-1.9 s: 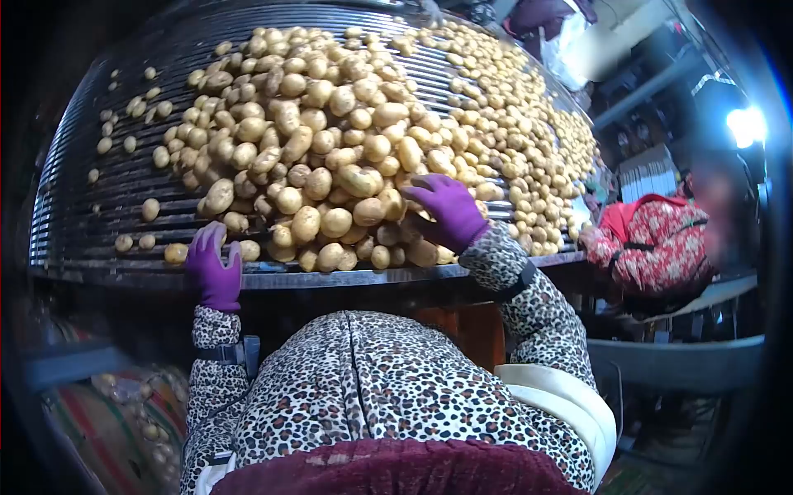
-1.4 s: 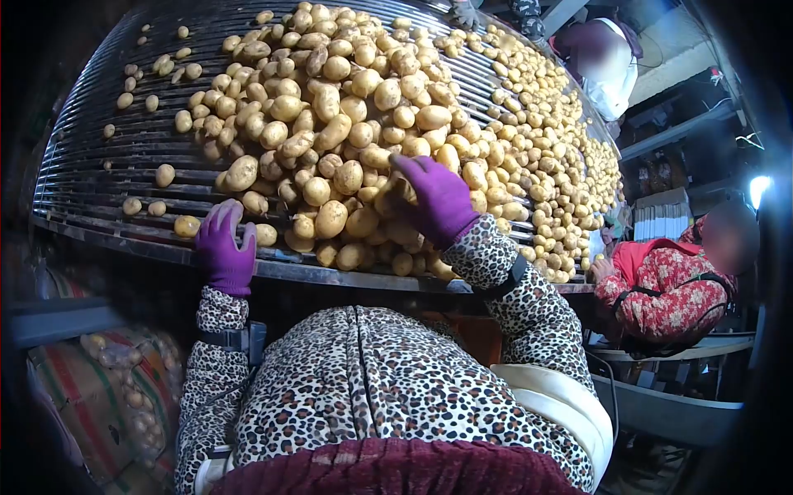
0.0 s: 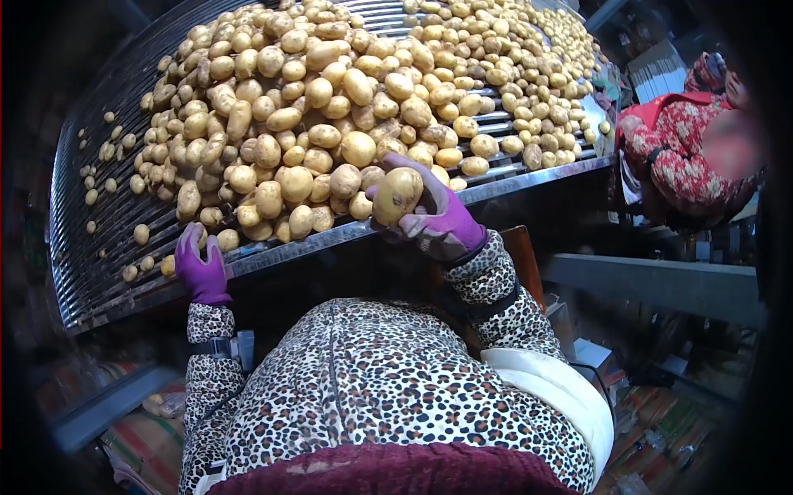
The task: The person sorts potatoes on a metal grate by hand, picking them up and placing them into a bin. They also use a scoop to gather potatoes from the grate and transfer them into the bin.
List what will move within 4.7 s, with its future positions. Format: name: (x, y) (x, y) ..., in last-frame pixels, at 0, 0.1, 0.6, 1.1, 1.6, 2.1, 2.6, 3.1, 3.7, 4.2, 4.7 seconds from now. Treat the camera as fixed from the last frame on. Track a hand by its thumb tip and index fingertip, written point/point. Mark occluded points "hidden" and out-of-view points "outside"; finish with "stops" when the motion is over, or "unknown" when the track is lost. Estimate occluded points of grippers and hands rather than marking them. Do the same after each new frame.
potato with dark blemish: (396, 196) (407, 203) (446, 233) (543, 322) hidden hidden hidden hidden hidden hidden hidden
left hand: (211, 238)/(199, 227) (211, 238)/(199, 226) (209, 238)/(199, 225) (224, 239)/(217, 220) (216, 241)/(198, 225) (211, 241)/(192, 225) (208, 238)/(191, 222) (205, 237)/(189, 221) (202, 237)/(187, 220) (204, 238)/(188, 225) (206, 238)/(190, 226)
right hand: (405, 223)/(388, 161) (421, 234)/(398, 163) (466, 237)/(438, 198) (545, 316)/(544, 310) (398, 174)/(386, 144) (274, 150)/(243, 134) (350, 64)/(326, 41) (247, 97)/(227, 91) (324, 34)/(316, 13) (237, 148)/(216, 141) (206, 159)/(193, 155)

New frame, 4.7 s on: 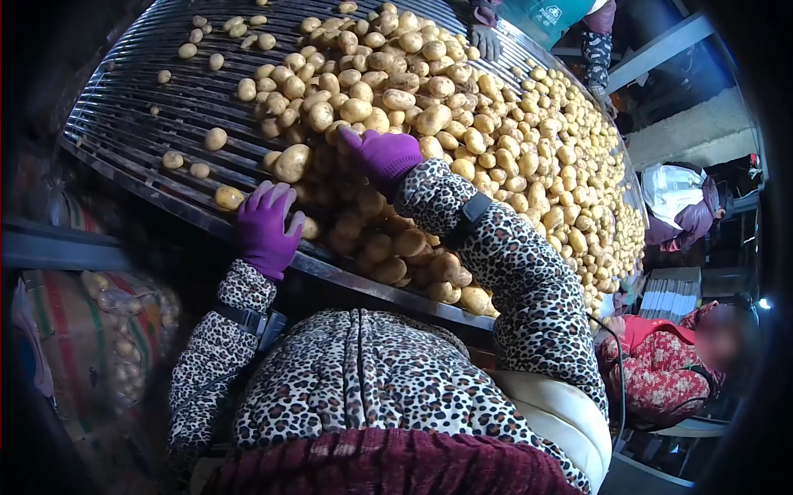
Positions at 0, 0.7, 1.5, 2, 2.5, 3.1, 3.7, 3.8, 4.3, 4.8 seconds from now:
green metal scoop: hidden hidden hidden hidden hidden (66, 418) (60, 394) (60, 402) (80, 346) (347, 198)
small round potatoes: hidden (403, 188) (547, 317) (465, 454) hidden hidden hidden hidden hidden hidden
left hand: (299, 215)/(292, 192) (299, 215)/(293, 192) (302, 216)/(300, 196) (300, 215)/(296, 191) (265, 291)/(256, 264) (113, 397)/(104, 403) (70, 384)/(68, 378) (72, 381)/(69, 374) (123, 373)/(118, 358) (325, 245)/(327, 234)
right hand: (359, 155)/(347, 137) (404, 184)/(396, 174) (558, 321)/(553, 289) (473, 449)/(475, 447) (542, 398)/(550, 398) (382, 233)/(384, 204) (376, 237)/(374, 218) (370, 251)/(365, 232) (337, 279)/(336, 251) (378, 233)/(369, 232)

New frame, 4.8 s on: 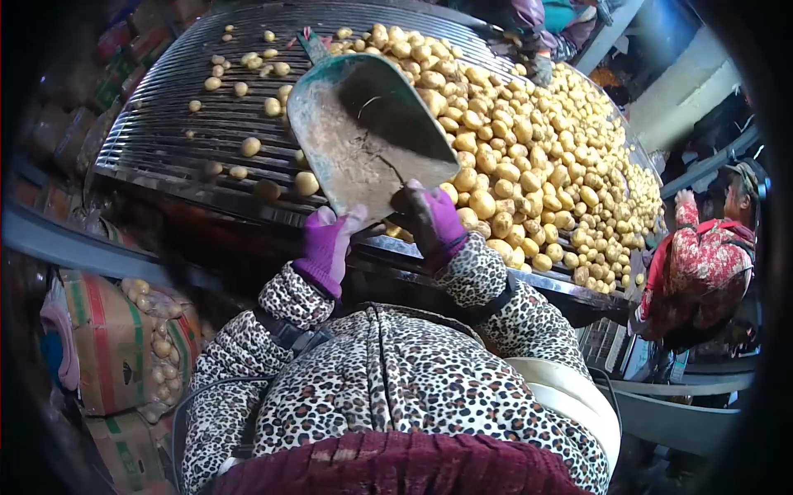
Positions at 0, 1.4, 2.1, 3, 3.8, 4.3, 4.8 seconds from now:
green metal scoop: (365, 134) (291, 126) (291, 128) (299, 127) (293, 125) (289, 137) (286, 126)
left hand: (352, 213)/(353, 206) (262, 211)/(255, 208) (262, 209)/(257, 205) (266, 206)/(259, 204) (265, 211)/(254, 207) (261, 227)/(245, 220) (262, 207)/(253, 206)
right hand: (399, 190)/(391, 197) (495, 222)/(495, 198) (570, 201)/(579, 176) (528, 175)/(525, 155) (377, 118)/(363, 92) (415, 84)/(405, 61) (510, 90)/(508, 80)

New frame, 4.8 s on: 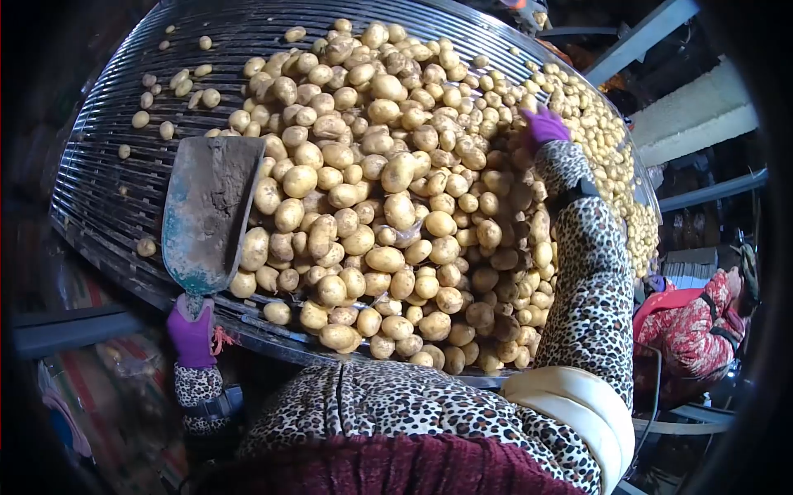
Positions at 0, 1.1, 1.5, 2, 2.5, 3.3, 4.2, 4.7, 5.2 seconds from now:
green metal scoop: (211, 215) (204, 207) (203, 209) (198, 206) (164, 216) (163, 211) (163, 211) (159, 208) (156, 199)
smooth oval yellow potato: hidden hidden hidden hidden (255, 254) (255, 254) (254, 279) (417, 317) (476, 352)
small yellow potato: hidden (190, 248) (188, 248) (186, 246) (157, 254) (170, 247) (177, 246) (173, 244) (167, 236)
left hand: (207, 300)/(199, 296) (203, 294)/(192, 285) (205, 296)/(197, 288) (196, 291)/(192, 285) (171, 287)/(165, 283) (169, 284)/(156, 279) (170, 283)/(161, 280) (168, 281)/(163, 275) (164, 274)/(161, 269)
right hand: (517, 128)/(517, 110) (358, 204)/(360, 151) (555, 218)/(555, 185) (532, 256)/(542, 223) (496, 264)/(499, 235) (395, 233)/(401, 186) (258, 295)/(253, 269) (455, 324)/(427, 289) (514, 345)/(471, 327)

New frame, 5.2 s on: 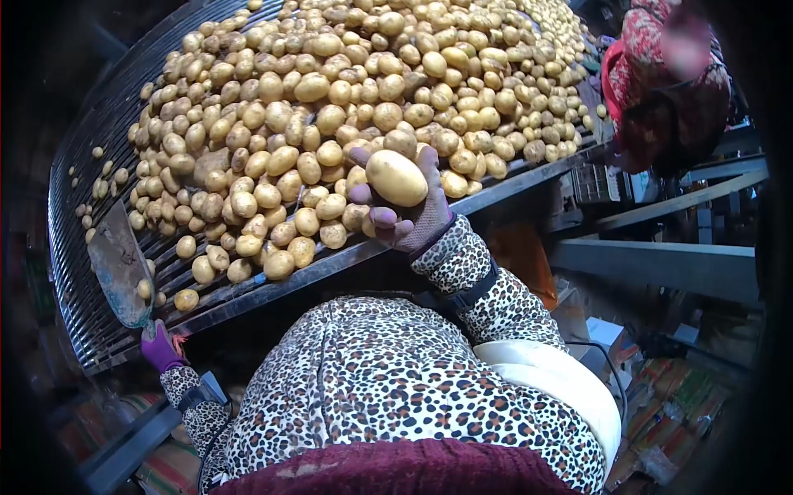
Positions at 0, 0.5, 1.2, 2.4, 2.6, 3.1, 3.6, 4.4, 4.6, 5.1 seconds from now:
smooth oval yellow potato: (396, 178) (508, 210) hidden hidden hidden hidden hidden hidden hidden hidden
large muddy potato: (212, 165) (212, 165) (212, 165) (212, 165) (212, 165) (211, 174) (223, 177) (268, 152) (270, 138) (246, 150)
left hand: (156, 319)/(155, 319) (155, 317)/(153, 317) (150, 322)/(147, 325) (154, 324)/(145, 329) stops
right hand: (433, 144)/(358, 153) (543, 199)/(484, 177) (499, 138)/(497, 117) (235, 221)/(218, 201) (208, 239)/(187, 225) (193, 192)/(192, 175) (205, 200)/(200, 180) (238, 125)/(235, 125) (245, 103)/(241, 108) (212, 113)/(201, 140)

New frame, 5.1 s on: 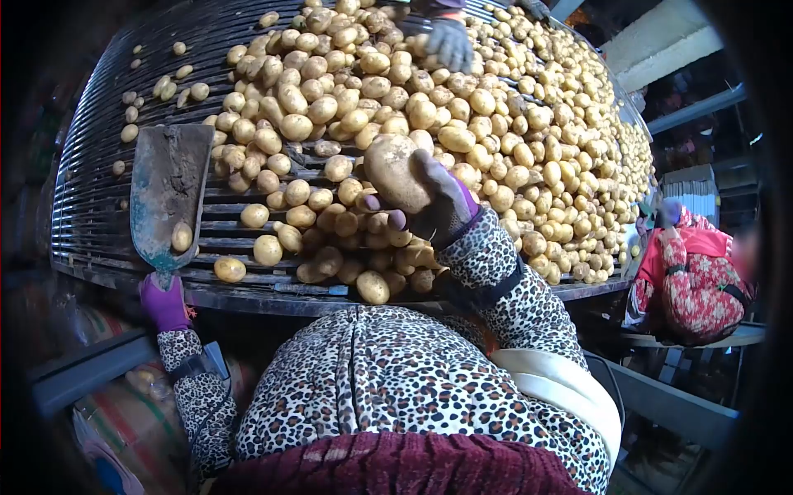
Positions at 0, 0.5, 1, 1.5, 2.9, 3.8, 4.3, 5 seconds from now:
large muddy potato: (399, 172) (409, 197) (457, 229) (489, 294) hidden hidden hidden hidden
left hand: (172, 276)/(163, 275) (171, 276)/(163, 275) (170, 272)/(165, 270) (179, 261)/(177, 256) (176, 263)/(168, 263) (175, 270)/(161, 266) stops
right hand: (431, 147)/(385, 151) (434, 206)/(398, 153) (514, 213)/(462, 194) (534, 321)/(521, 267) (559, 255)/(560, 233) (409, 180)/(401, 161) (441, 149)/(445, 133) (465, 134)/(463, 123)

